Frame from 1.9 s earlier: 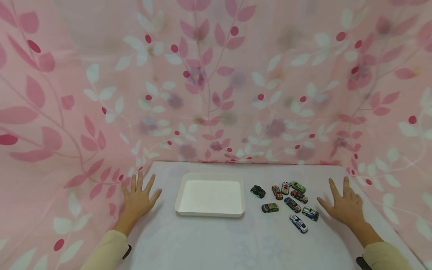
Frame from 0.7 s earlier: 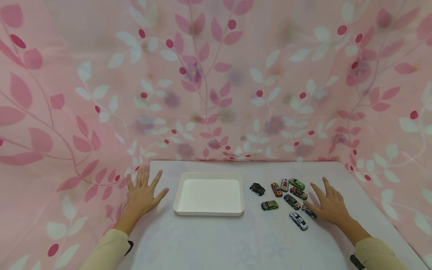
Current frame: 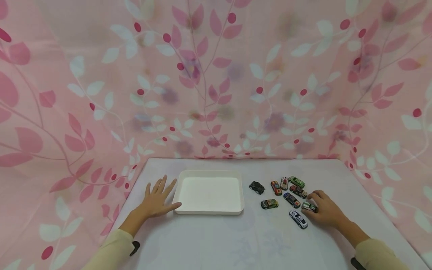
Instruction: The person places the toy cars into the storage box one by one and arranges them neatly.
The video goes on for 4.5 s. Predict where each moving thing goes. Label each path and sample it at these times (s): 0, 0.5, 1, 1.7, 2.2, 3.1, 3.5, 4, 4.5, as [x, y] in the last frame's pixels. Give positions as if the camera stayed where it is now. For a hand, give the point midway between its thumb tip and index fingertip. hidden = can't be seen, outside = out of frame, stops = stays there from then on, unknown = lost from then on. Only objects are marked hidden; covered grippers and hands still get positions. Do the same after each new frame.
white and blue toy car with green stripes: [310, 207] [310, 206] [313, 203] [294, 178] [274, 171] [232, 172] [216, 180] [205, 186] [192, 196]
right hand: [304, 207] [304, 209] [311, 206] [290, 180] [271, 173] [228, 174] [212, 183] [203, 190] [190, 199]

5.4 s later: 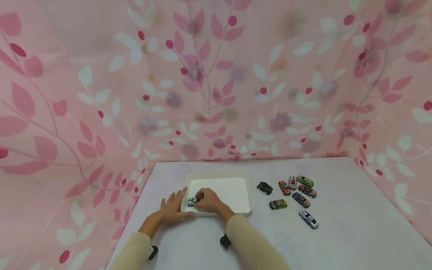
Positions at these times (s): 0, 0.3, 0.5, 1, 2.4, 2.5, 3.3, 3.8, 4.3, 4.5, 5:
right hand: [194, 203] [193, 204] [193, 203] [193, 204] [193, 205] [192, 205] [196, 187] [207, 183] [219, 182] [226, 180] [239, 177]

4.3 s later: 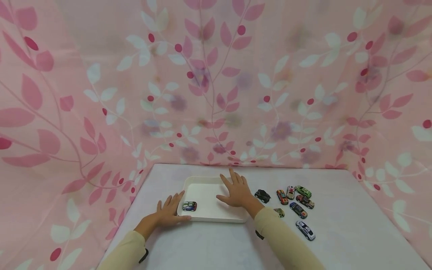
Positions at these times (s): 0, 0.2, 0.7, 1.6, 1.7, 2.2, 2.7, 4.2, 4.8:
right hand: [217, 186] [224, 185] [237, 182] [262, 177] [265, 178] [282, 178] [295, 179] [306, 193] [305, 192]

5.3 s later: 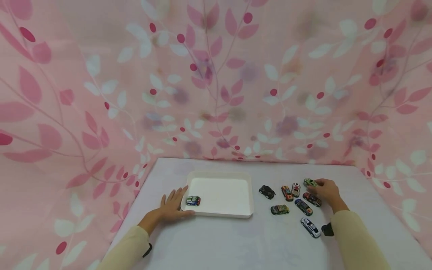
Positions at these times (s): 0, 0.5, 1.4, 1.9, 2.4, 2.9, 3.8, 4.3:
bright green toy car: [312, 183] [295, 174] [275, 171] [268, 171] [258, 170] [244, 170] [222, 179] [216, 182]
right hand: [312, 187] [294, 176] [273, 173] [266, 172] [256, 171] [241, 172] [220, 181] [214, 185]

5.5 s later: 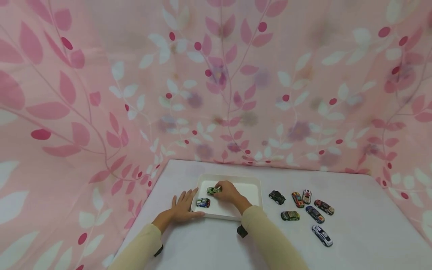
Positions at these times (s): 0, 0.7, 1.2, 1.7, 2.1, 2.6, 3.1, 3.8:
bright green toy car: [215, 191] [211, 191] [207, 191] stops
right hand: [213, 193] [210, 194] [209, 193] [209, 193] [209, 193] [209, 192] [208, 180] [238, 168]

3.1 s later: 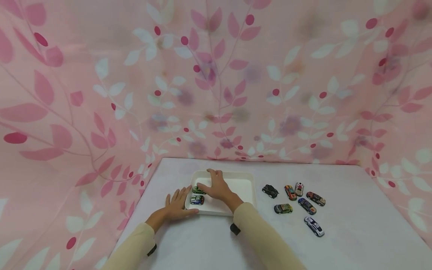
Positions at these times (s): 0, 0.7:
right hand: [201, 177] [231, 165]

